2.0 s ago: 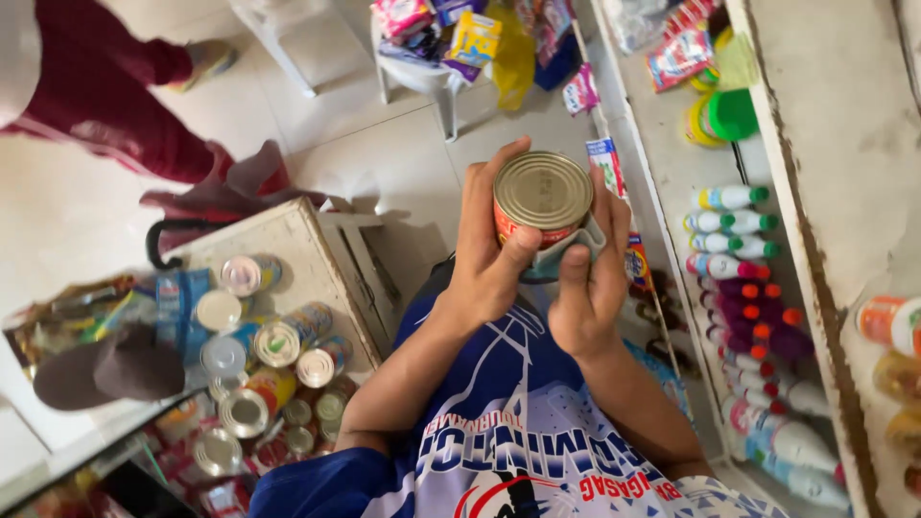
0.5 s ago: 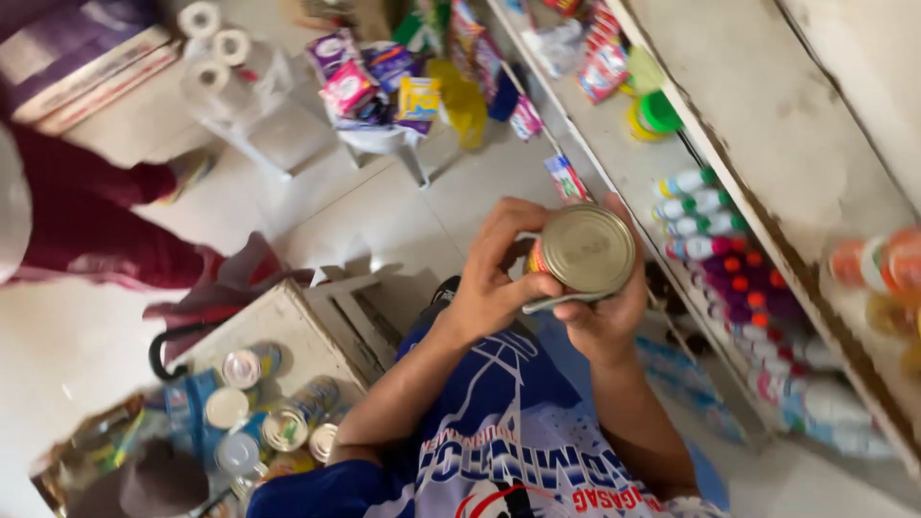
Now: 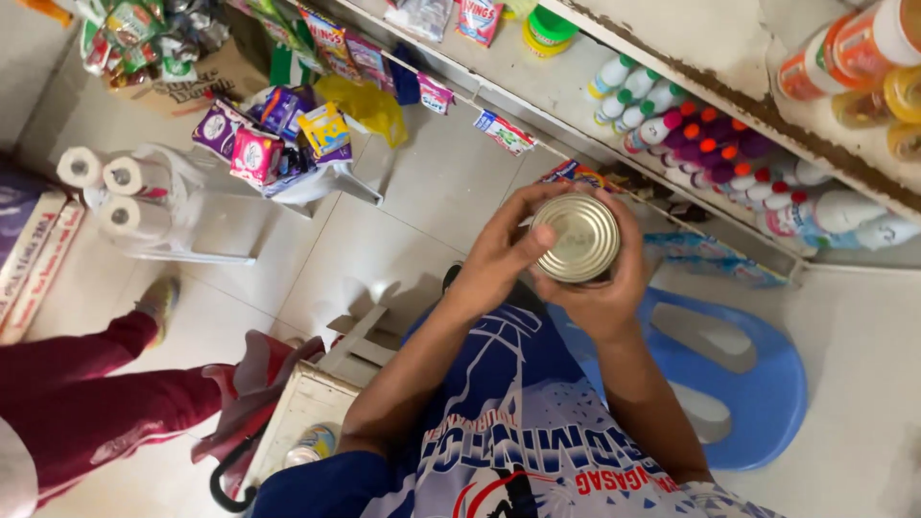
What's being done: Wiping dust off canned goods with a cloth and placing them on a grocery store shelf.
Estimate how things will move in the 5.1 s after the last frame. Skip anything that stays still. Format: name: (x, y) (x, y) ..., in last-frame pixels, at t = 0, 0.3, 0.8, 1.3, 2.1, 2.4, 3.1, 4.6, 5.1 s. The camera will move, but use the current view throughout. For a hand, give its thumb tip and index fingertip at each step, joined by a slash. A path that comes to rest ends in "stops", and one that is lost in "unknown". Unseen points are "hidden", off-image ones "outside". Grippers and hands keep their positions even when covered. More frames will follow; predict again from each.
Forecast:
red Holiday corned beef can: (573, 240) (572, 248) (573, 248) (587, 251) (609, 248) (595, 270) (598, 268) (571, 268) (567, 270)
left hand: (557, 231)/(562, 184) (565, 248)/(569, 185) (561, 246)/(573, 212) (574, 251)/(587, 226) (580, 251)/(587, 210) (569, 260)/(579, 235) (578, 271)/(587, 212) (543, 259)/(545, 212) (541, 252)/(547, 212)
right hand: (517, 257)/(590, 195) (510, 269)/(584, 193) (526, 282)/(575, 194) (534, 289)/(572, 199) (560, 240)/(634, 202) (546, 306)/(582, 222) (551, 263)/(620, 218) (521, 268)/(587, 216) (515, 283)/(576, 218)

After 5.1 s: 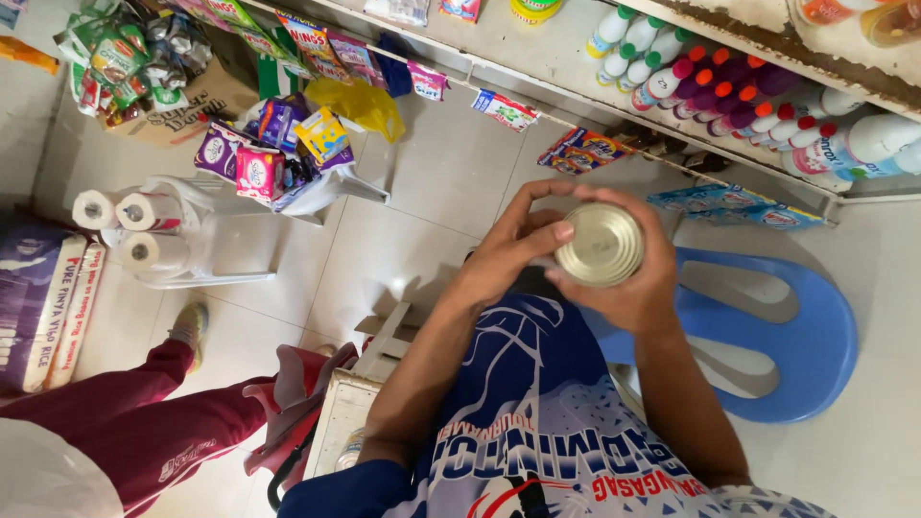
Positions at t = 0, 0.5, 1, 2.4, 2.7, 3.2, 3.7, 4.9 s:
red Holiday corned beef can: (597, 245) (610, 257) (612, 258) (592, 203) (619, 251) (648, 194) (706, 166) (833, 174)
teal and grey cloth: hidden hidden hidden (597, 249) (676, 263) (669, 228) (743, 197) (841, 212)
left hand: (567, 230)/(566, 186) (576, 245)/(574, 189) (579, 245)/(576, 202) (575, 213)/(570, 176) (594, 261)/(613, 218) (627, 202)/(632, 152) (754, 202)/(711, 114) (838, 157)/(831, 146)
right hand: (545, 266)/(601, 189) (556, 283)/(614, 201) (558, 284)/(618, 203) (603, 234)/(645, 179) (688, 216)/(645, 180) (688, 217)/(712, 154) (764, 180)/(735, 134) (872, 210)/(899, 170)

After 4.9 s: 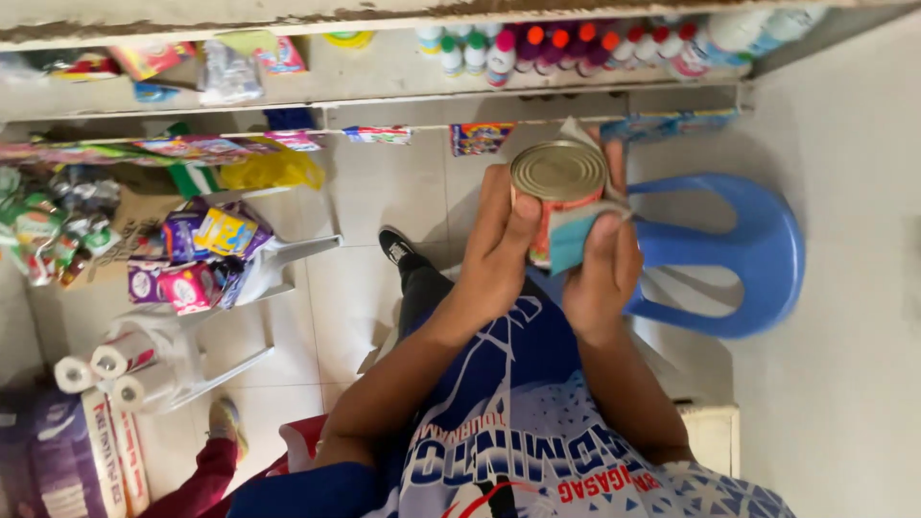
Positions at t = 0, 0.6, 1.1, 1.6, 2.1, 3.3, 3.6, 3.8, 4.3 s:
red Holiday corned beef can: (555, 194) (432, 188) (389, 190) (447, 169) (463, 165) (537, 192) (550, 191) (567, 192) (544, 204)
teal and grey cloth: (584, 224) (459, 222) (428, 222) (489, 194) (499, 206) (558, 227) (570, 230) (601, 200) (575, 216)
left hand: (530, 194)/(551, 161) (426, 201)/(423, 151) (358, 200)/(386, 163) (419, 164)/(427, 116) (412, 159)/(424, 109) (490, 185)/(504, 129) (523, 195)/(520, 135) (555, 211)/(538, 140) (548, 233)/(518, 159)
right hand: (603, 219)/(624, 160) (469, 211)/(479, 131) (439, 209)/(431, 122) (511, 202)/(518, 122) (516, 200)/(521, 131) (575, 213)/(597, 147) (583, 217)/(593, 162) (625, 197)/(632, 142) (584, 211)/(598, 150)

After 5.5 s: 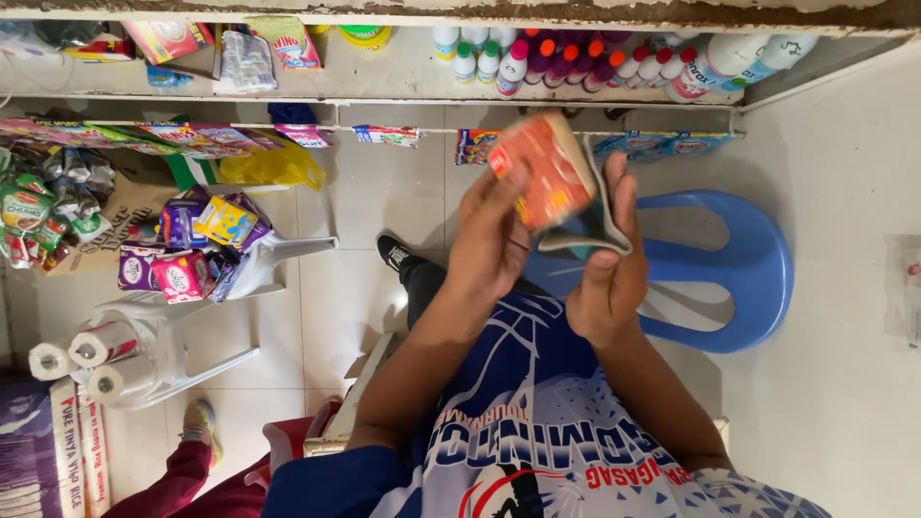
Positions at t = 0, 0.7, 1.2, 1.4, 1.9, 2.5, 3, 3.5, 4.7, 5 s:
red Holiday corned beef can: (543, 173) (553, 169) (555, 163) (558, 163) (547, 165) (552, 160) (549, 158) (561, 172) (543, 194) (551, 188)
teal and grey cloth: (587, 227) (596, 173) (575, 192) (578, 189) (563, 212) (545, 217) (568, 203) (612, 207) (617, 199) (610, 181)
left hand: (516, 172)/(532, 158) (532, 155)/(573, 172) (518, 134)/(560, 155) (521, 138)/(567, 155) (532, 149)/(562, 164) (518, 139)/(567, 153) (522, 148)/(557, 152) (565, 178)/(528, 130) (556, 232)/(552, 139) (565, 233)/(551, 145)
right hand: (609, 244)/(631, 175) (540, 252)/(561, 181) (532, 267)/(540, 206) (539, 259)/(547, 194) (562, 245)/(557, 195) (535, 258)/(532, 209) (567, 215)/(600, 151) (620, 209)/(639, 140) (678, 176)/(621, 144) (622, 185)/(623, 162)

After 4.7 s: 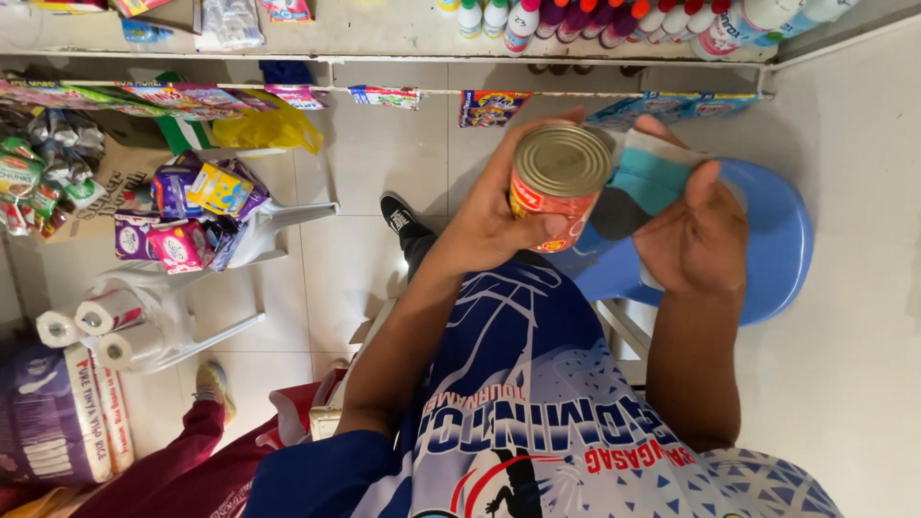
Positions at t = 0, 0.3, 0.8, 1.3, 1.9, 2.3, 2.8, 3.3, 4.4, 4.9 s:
red Holiday corned beef can: (555, 184) (564, 177) (562, 178) (599, 188) (621, 159) (605, 180) (546, 166) (595, 178) hidden outside
teal and grey cloth: (638, 190) (630, 166) (645, 225) (630, 230) (662, 153) (658, 172) (593, 170) (657, 130) (632, 170) (642, 156)
left hand: (568, 227)/(567, 122) (577, 226)/(566, 127) (575, 232)/(556, 121) (587, 224)/(592, 126) (633, 200)/(589, 112) (571, 213)/(573, 118) (547, 204)/(517, 124) (597, 203)/(551, 119) unknown
right hand: (709, 167)/(645, 127) (643, 172)/(646, 146) (665, 251)/(667, 253) (629, 208)/(639, 134) (666, 183)/(674, 117) (692, 177)/(652, 112) (597, 198)/(616, 113) (713, 158)/(674, 119) (720, 135)/(673, 128) (715, 133)/(676, 118)

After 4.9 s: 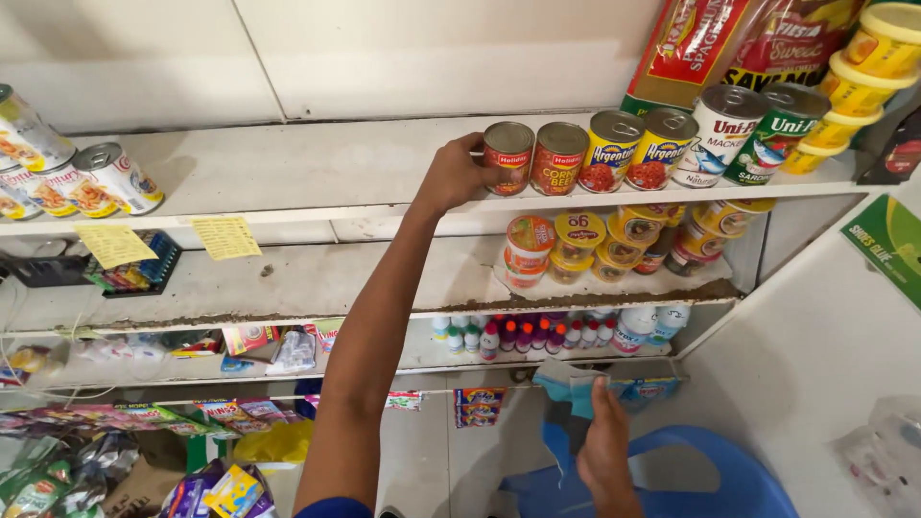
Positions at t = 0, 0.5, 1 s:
teal and grey cloth: (567, 406) (566, 405) (548, 398)
right hand: (602, 385)/(580, 380) (600, 385)/(573, 389) (579, 381)/(564, 380)

